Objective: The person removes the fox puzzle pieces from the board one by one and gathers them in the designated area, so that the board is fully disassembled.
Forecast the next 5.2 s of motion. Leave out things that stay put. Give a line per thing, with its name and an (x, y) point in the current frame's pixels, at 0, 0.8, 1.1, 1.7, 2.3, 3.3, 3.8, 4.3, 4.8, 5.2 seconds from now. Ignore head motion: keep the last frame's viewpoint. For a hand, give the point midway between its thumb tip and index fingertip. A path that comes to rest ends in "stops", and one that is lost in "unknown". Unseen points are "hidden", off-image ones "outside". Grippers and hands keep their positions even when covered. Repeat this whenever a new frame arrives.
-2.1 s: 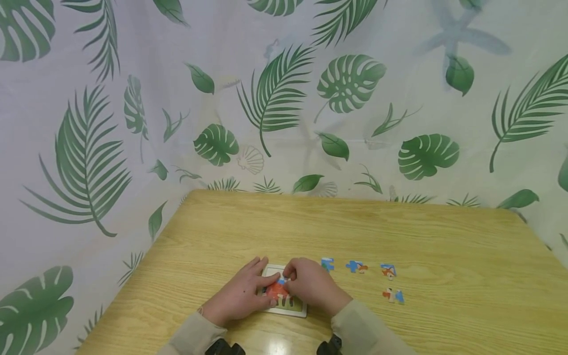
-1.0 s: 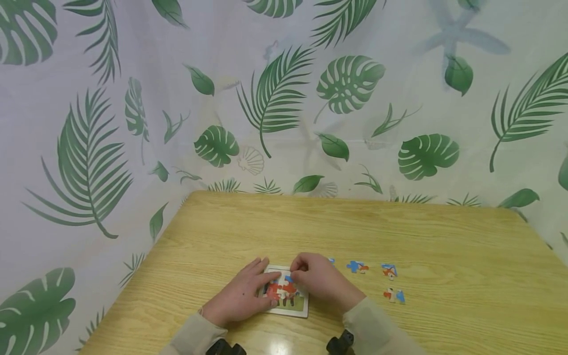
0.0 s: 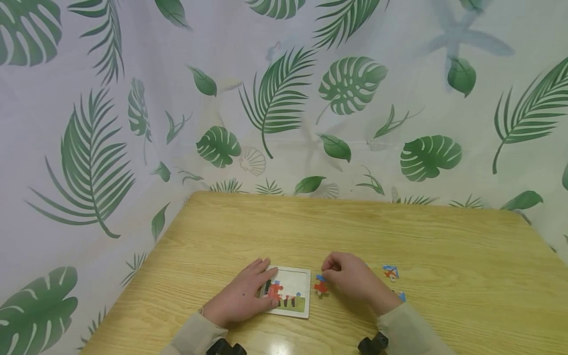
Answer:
red and blue puzzle piece: (320, 285) (346, 290) (355, 294) (360, 294) stops
right hand: (329, 265) (351, 269) (357, 273) (360, 273) (359, 272) (328, 270) (302, 273) (292, 275) (286, 277) (285, 278)

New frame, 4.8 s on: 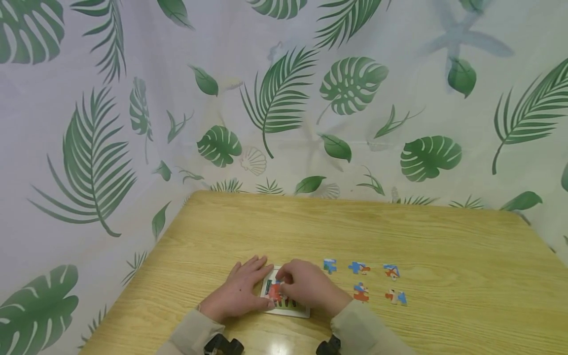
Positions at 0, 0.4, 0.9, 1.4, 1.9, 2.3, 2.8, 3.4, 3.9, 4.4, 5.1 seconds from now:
dark green and red puzzle piece: (273, 288) (273, 288) (273, 289) (272, 287) (275, 284) (295, 282) (317, 285) (326, 288) stops
right hand: (287, 277) (286, 278) (285, 278) (285, 275) (288, 271) (306, 268) (325, 271) (333, 275) (337, 275) (340, 277) (333, 276)

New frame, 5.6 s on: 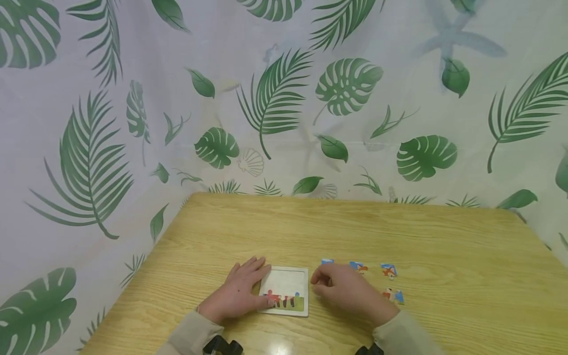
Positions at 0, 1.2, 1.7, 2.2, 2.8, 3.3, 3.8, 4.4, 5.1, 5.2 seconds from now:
green corner puzzle piece with blue tab: (298, 303) (297, 303) (296, 303) (296, 304) (297, 303) (309, 301) (337, 303) (374, 309) (404, 323) (403, 324)
right hand: (319, 277) (303, 291) (303, 291) (303, 289) (303, 285) (315, 280) (340, 280) (372, 286) (399, 299) (399, 301)

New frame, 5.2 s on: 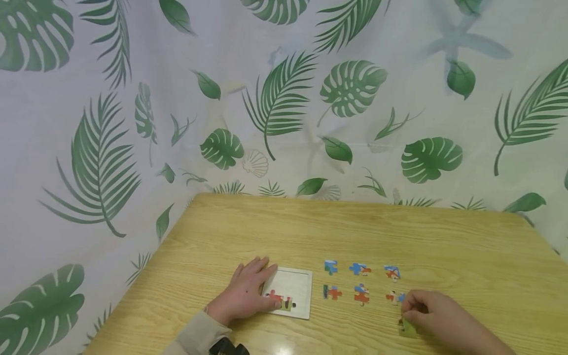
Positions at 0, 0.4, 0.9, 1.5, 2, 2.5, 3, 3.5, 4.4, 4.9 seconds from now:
right hand: (402, 303) (399, 303) (399, 302) (391, 296) (367, 288) (334, 285) (309, 288) (300, 293) (296, 293) (299, 290)

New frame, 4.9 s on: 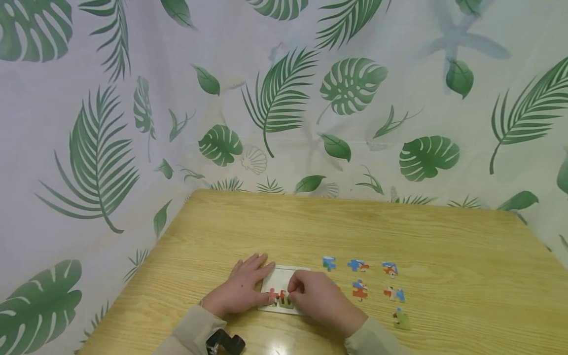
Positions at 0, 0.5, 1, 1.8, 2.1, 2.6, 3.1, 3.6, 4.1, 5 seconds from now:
green puzzle piece with fox legs: (285, 299) (296, 294) (333, 293) (354, 307) (360, 312) (362, 313) stops
right hand: (299, 286) (309, 281) (340, 282) (360, 292) (365, 295) (369, 298) (368, 299) (366, 296) (360, 294) (330, 285)

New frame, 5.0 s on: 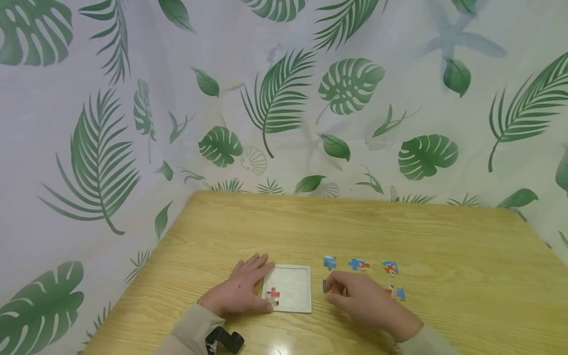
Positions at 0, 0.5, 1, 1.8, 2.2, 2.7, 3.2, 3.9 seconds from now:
green corner puzzle piece with red tab: (273, 297) (273, 297) (273, 297) (273, 296) (273, 297) (277, 295) (298, 294) (334, 309)
right hand: (330, 284) (306, 280) (290, 284) (284, 285) (283, 283) (287, 276) (306, 272) (338, 288)

